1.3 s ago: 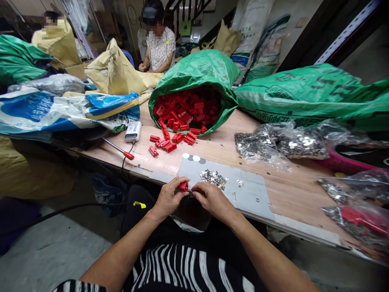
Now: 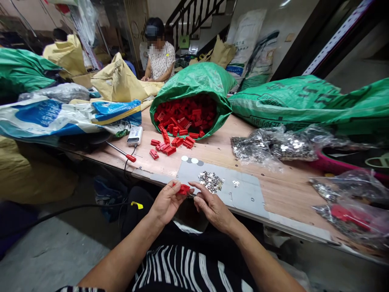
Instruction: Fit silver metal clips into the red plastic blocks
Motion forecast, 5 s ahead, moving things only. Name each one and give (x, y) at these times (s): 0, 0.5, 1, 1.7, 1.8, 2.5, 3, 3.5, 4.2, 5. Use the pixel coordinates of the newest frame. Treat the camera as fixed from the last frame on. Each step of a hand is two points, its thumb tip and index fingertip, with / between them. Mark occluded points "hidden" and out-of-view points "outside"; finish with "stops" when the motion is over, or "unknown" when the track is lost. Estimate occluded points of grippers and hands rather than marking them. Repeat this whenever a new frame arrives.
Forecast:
red plastic block: (170, 150) (170, 150) (170, 150) (170, 150) (170, 150) (171, 181) (187, 213) (193, 212) (192, 205) (194, 213)
small yellow-handled screwdriver: (194, 195) (196, 195) (193, 179) (190, 163) (182, 158) hidden hidden (242, 186) (259, 193) (205, 204)
silver metal clip: (236, 184) (236, 184) (236, 184) (236, 184) (236, 184) (236, 184) (236, 184) (236, 183) (247, 188) hidden
left hand: (181, 183)/(180, 186) (182, 185)/(187, 187) (185, 188)/(188, 190) (183, 203)/(170, 202) (182, 203)/(171, 202) (171, 193)/(183, 199) (186, 210)/(189, 204) (190, 209)/(192, 200) (187, 202)/(192, 195) (190, 203)/(196, 205)
right hand: (196, 196)/(189, 184) (195, 198)/(188, 187) (199, 191)/(191, 191) (187, 165)/(185, 161) (180, 162)/(177, 155) (179, 177)/(174, 176) (211, 191)/(208, 189) (238, 186)/(238, 187) (247, 190)/(246, 190) (204, 206)/(198, 206)

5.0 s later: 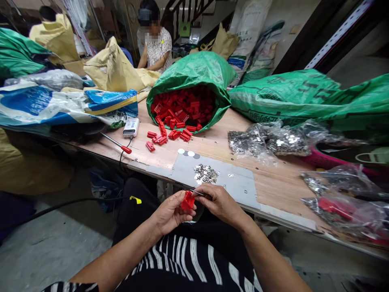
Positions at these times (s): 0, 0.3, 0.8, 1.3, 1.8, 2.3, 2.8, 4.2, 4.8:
red plastic block: (188, 203) (188, 206) (189, 205) (189, 210) (188, 199) (189, 201) (191, 206) (177, 189) (177, 185)
small yellow-handled screwdriver: (199, 195) (198, 197) (206, 193) (202, 197) (206, 194) (205, 195) (205, 199) (194, 171) (204, 171)
left hand: (185, 194)/(190, 196) (186, 195)/(191, 198) (186, 196)/(192, 196) (189, 197)/(193, 199) (195, 206)/(195, 191) (195, 207)/(197, 195) (197, 211)/(199, 200) (180, 192)/(180, 180) (179, 189)/(177, 177)
right hand: (198, 197)/(192, 197) (196, 199)/(190, 200) (198, 195)/(199, 196) (192, 200)/(200, 200) (196, 194)/(203, 197) (195, 198)/(201, 198) (197, 203)/(201, 200) (201, 176)/(196, 177) (197, 173)/(197, 175)

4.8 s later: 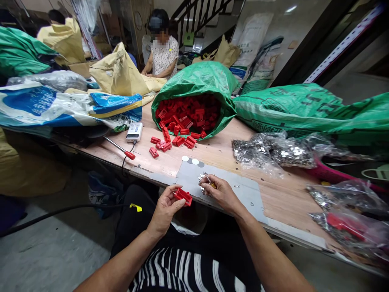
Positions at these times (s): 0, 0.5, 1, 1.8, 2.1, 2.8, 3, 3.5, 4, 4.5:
red plastic block: (183, 196) (186, 197) (187, 201) (185, 193) (184, 186) (184, 185) (184, 186) (184, 188) (188, 196) (190, 199)
small yellow-handled screwdriver: (210, 182) (204, 193) (204, 195) (198, 195) (198, 193) (191, 192) (191, 192) (193, 189) (196, 204) (187, 190)
left hand: (185, 200)/(182, 187) (191, 203)/(187, 193) (191, 204)/(193, 195) (188, 198)/(187, 187) (186, 191)/(190, 180) (186, 191)/(191, 178) (187, 191)/(192, 179) (187, 193)/(190, 183) (185, 189)/(184, 193) (185, 192)/(190, 193)
right hand: (202, 184)/(202, 185) (194, 192)/(195, 196) (194, 194)/(198, 200) (201, 196)/(195, 194) (198, 195)/(194, 192) (195, 193)/(190, 193) (195, 193)/(190, 194) (196, 192)/(191, 190) (198, 203)/(191, 189) (200, 203)/(190, 195)

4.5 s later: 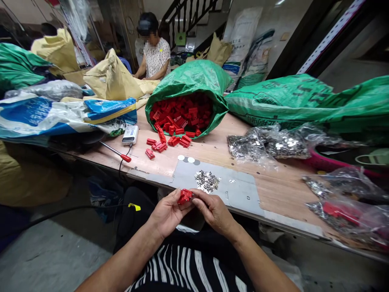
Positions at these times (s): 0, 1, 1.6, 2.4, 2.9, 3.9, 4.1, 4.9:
red plastic block: (150, 153) (150, 153) (154, 155) (182, 199) (188, 205) (188, 199) stops
small yellow-handled screwdriver: (183, 188) (169, 168) hidden hidden (238, 182) (200, 194) (200, 195) (211, 194)
left hand: (181, 190)/(185, 191) (178, 207)/(180, 202) (177, 205)/(180, 202) (184, 203)/(185, 196) (190, 213)/(189, 200) (191, 202)/(190, 194) stops
right hand: (194, 200)/(185, 192) (167, 172)/(164, 169) (157, 161)/(155, 158) (212, 190)/(209, 190) (234, 181)/(231, 180) (198, 195)/(196, 195) (198, 196)/(196, 196) (201, 195)/(199, 194)

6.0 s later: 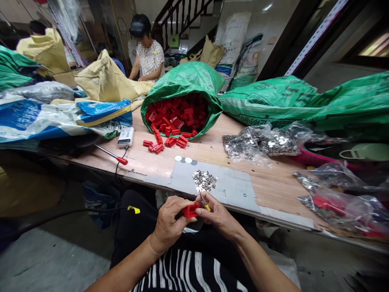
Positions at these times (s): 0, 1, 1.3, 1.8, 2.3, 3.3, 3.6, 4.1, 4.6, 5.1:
red plastic block: (191, 211) (179, 198) (180, 197) (179, 193) (182, 189) (179, 185) stops
small yellow-handled screwdriver: (205, 204) (197, 175) (197, 174) (202, 171) (194, 189) (190, 191) (187, 192) stops
left hand: (196, 217)/(196, 206) (182, 201)/(180, 193) (183, 200)/(180, 193) (180, 195)/(179, 188) (182, 191)/(180, 177) (183, 190)/(183, 179) stops
right hand: (197, 209)/(199, 204) (198, 178)/(196, 178) (198, 178)/(197, 179) (201, 175)/(198, 174) (193, 191)/(189, 193) (194, 193)/(189, 190) (192, 194)/(187, 192) stops

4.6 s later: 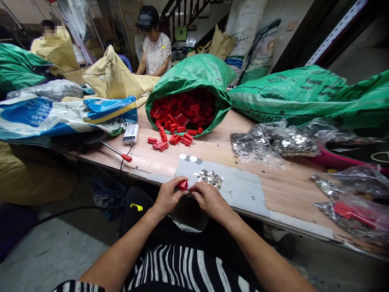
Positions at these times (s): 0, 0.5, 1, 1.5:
red plastic block: (183, 185) (183, 185) (183, 187) (189, 197)
small yellow-handled screwdriver: (190, 191) (191, 191) (193, 189) (200, 201)
left hand: (187, 191)/(188, 179) (187, 191)/(189, 179) (187, 192)/(188, 183) (186, 191)/(184, 195)
right hand: (194, 192)/(190, 192) (195, 192)/(191, 192) (195, 191)/(190, 189) (199, 205)/(192, 191)

